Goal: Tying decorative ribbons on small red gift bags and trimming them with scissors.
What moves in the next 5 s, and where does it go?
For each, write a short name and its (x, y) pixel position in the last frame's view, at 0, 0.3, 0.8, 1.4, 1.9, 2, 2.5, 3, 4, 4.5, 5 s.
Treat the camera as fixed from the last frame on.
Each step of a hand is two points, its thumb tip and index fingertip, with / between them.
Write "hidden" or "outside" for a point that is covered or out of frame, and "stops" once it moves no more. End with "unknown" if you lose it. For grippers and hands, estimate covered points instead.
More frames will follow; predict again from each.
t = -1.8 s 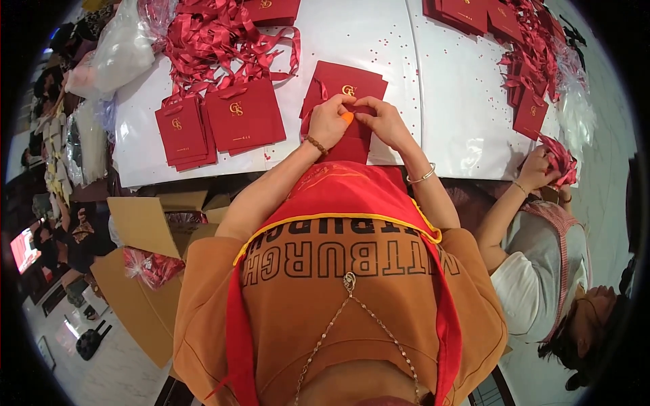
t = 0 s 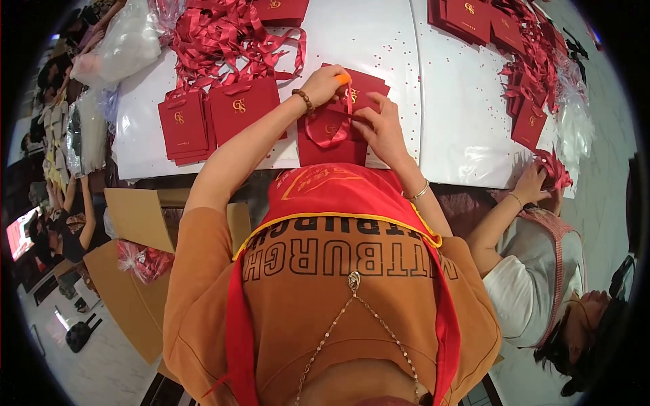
small red gift bag: (332, 137) (323, 130) (360, 125) (356, 123) (352, 123) (352, 122) (350, 126) (354, 126) (352, 129) stops
red satin ribbon: (340, 127) (328, 91) (381, 76) (361, 80) (364, 77) (363, 78) (363, 77) (363, 81) (354, 81) stops
red satin ribbon: hidden hidden hidden (296, 54) (294, 26) (311, 32) (297, 70) (307, 93) (296, 101) stops
left hand: (345, 78)/(347, 85) (321, 38)/(327, 42) (348, 91)/(347, 84) (290, 36)/(286, 27) outside (293, 27)/(297, 18) (331, 57)/(324, 54) (332, 87)/(330, 85) (334, 106)/(334, 104) (335, 108)/(334, 105) (339, 102)/(333, 100)
right hand: (358, 120)/(360, 112) (352, 131)/(353, 122) (381, 97)/(374, 90) (374, 98)/(383, 88) (342, 110)/(345, 92) (343, 110)/(345, 90) (339, 107)/(348, 87) (348, 108)/(353, 99) (345, 111)/(343, 95) stops

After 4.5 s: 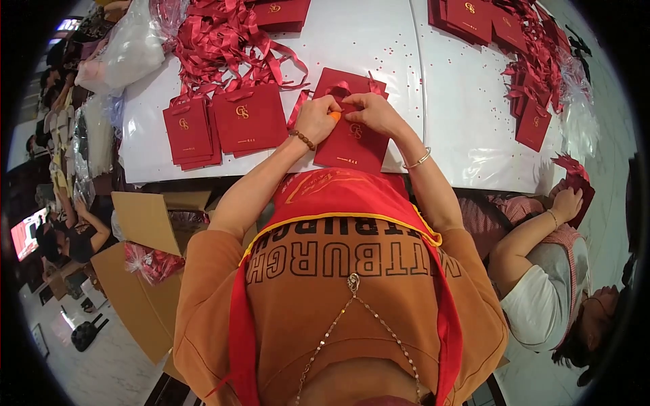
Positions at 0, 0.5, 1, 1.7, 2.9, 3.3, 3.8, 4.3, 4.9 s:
red satin ribbon: (300, 106) (299, 106) (318, 131) (306, 127) (319, 127) (320, 128) (317, 130) stops
left hand: (338, 113)/(337, 110) (341, 107)/(335, 105) (335, 113)/(327, 115) (308, 92)/(302, 91) (353, 118)/(353, 117) (354, 121)/(355, 117) (353, 121)/(353, 118) (357, 121)/(357, 110) (359, 122)/(361, 112)
right hand: (348, 118)/(345, 103) (346, 117)/(345, 103) (341, 126)/(345, 117) (348, 120)/(355, 108) (364, 125)/(368, 116) (366, 125)/(367, 116) (363, 122)/(363, 113) (366, 121)/(364, 112) (369, 125)/(369, 115)

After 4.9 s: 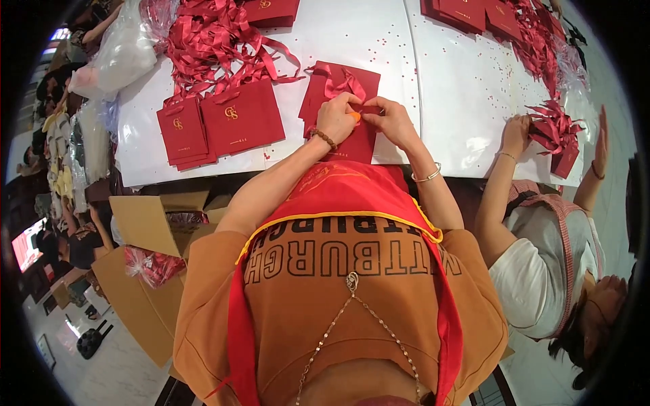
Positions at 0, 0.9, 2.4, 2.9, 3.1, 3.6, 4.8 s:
small red gift bag: (346, 134) (347, 135) (340, 137) (344, 135) (339, 135) (339, 136) (331, 135)
red satin ribbon: (342, 82) (342, 82) (340, 80) (339, 79) (341, 78) (339, 79) (318, 71)
red satin ribbon: (315, 127) (315, 129) (323, 114) (324, 112) (322, 116) (324, 117) (332, 127)
left hand: (355, 114)/(357, 104) (353, 114)/(356, 105) (355, 115)/(357, 106) (354, 113)/(357, 101) (348, 113)/(347, 99) (352, 113)/(354, 99) (346, 92)/(345, 97)

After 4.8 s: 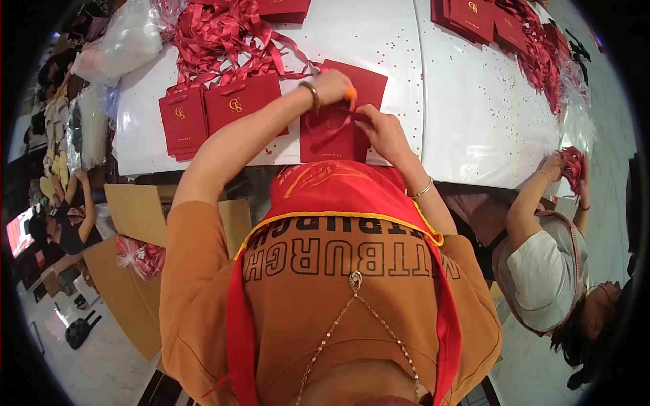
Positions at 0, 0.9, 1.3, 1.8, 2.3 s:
small red gift bag: (334, 134) (333, 134) (332, 135) (325, 128) (338, 119)
red satin ribbon: (325, 69) (339, 78) (346, 78) (333, 78) (354, 75)
red satin ribbon: (335, 126) (332, 128) (332, 126) (330, 95) (348, 90)
left hand: (351, 92)/(350, 97) (351, 92)/(345, 89) (357, 94)/(342, 96) (332, 39)/(321, 57) (322, 101)/(322, 91)
right hand: (359, 123)/(359, 110) (358, 123)/(360, 108) (358, 122)/(360, 106) (356, 123)/(354, 101) (361, 102)/(368, 87)

